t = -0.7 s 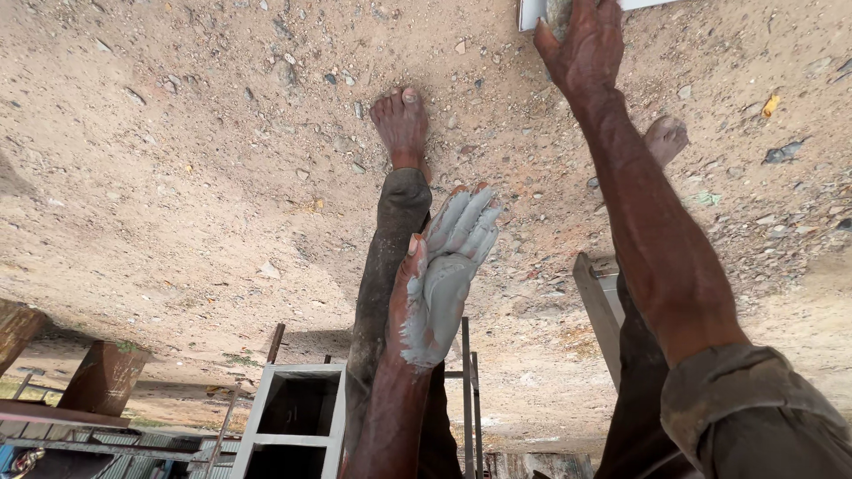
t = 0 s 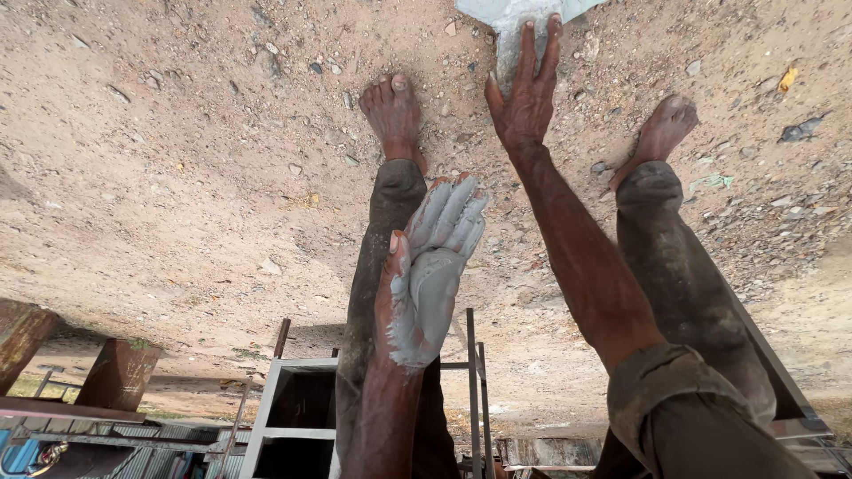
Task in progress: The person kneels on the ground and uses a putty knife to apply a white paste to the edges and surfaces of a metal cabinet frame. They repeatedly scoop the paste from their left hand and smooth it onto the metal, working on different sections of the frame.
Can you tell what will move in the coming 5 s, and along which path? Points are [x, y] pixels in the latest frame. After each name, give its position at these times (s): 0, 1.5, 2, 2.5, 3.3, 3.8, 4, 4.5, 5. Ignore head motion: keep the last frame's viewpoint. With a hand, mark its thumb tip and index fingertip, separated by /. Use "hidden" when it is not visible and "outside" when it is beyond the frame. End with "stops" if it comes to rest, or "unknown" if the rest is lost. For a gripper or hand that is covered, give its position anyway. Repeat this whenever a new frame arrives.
wide-bladed putty knife: [522, 21] hidden hidden hidden [543, 30] [520, 249] [567, 245] [640, 349] outside
left hand: [392, 234]/[437, 197] [465, 198]/[486, 165] [461, 214]/[480, 185] [453, 210]/[466, 186] [431, 210]/[450, 173] [436, 168]/[491, 133] [409, 196]/[486, 115] [501, 202]/[537, 182] [500, 179]/[516, 126]
right hand: [482, 62]/outside outside unknown

